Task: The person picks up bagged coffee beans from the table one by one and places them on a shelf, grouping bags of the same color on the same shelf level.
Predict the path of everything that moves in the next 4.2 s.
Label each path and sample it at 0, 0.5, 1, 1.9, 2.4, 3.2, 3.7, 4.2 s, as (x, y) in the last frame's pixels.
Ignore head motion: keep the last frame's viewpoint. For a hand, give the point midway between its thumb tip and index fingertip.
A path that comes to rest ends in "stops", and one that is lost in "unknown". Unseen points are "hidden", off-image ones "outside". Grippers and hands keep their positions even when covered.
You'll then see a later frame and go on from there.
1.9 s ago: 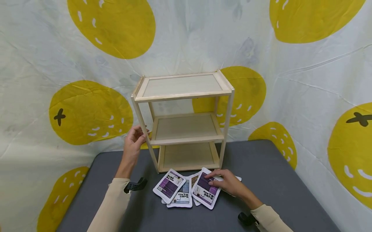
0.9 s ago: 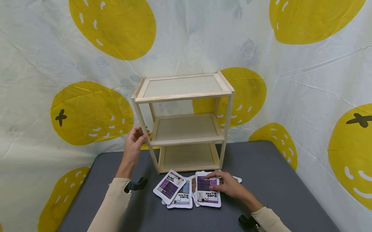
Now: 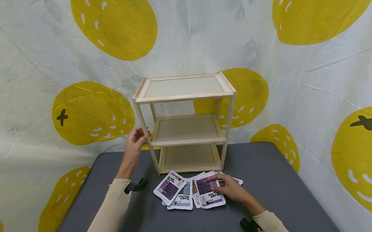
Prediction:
purple and white coffee bag: (209, 190) (210, 189) (211, 189) (210, 183) (209, 179) (210, 170) (211, 165) (212, 154)
right hand: (213, 186) (214, 186) (215, 184) (215, 179) (215, 174) (216, 164) (218, 158) (220, 148)

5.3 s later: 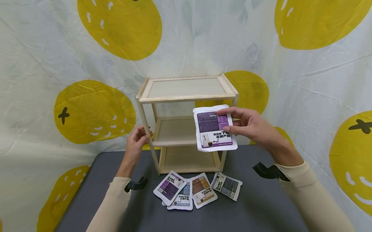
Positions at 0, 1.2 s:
purple and white coffee bag: (215, 128) (216, 100)
right hand: (225, 123) (228, 95)

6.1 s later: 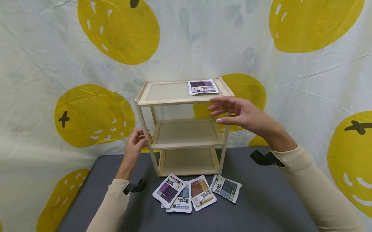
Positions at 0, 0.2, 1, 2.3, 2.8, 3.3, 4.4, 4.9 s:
purple and white coffee bag: (169, 191) (169, 191) (169, 191) (169, 191) (169, 191) (167, 191) (175, 199) (176, 200)

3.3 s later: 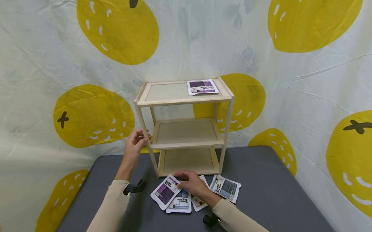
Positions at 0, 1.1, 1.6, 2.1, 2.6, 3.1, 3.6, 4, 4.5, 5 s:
purple and white coffee bag: (167, 191) (174, 200) (176, 201) (178, 197) (186, 198) (189, 197) (189, 196) (190, 195) (192, 190) (191, 184)
right hand: (179, 182) (183, 188) (180, 194) (186, 194) (186, 195) (189, 194) (191, 193) (193, 191) (196, 185) (196, 179)

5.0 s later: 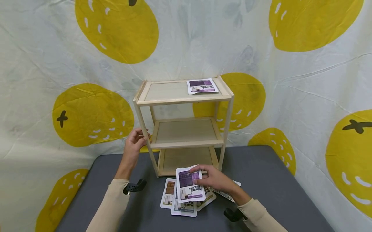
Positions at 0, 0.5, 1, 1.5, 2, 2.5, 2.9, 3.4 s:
purple and white coffee bag: (190, 184) (188, 173) (186, 165) (185, 154) (188, 139) (184, 128) (182, 120) (179, 108)
right hand: (195, 179) (195, 169) (193, 159) (193, 148) (196, 133) (192, 122) (191, 114) (189, 104)

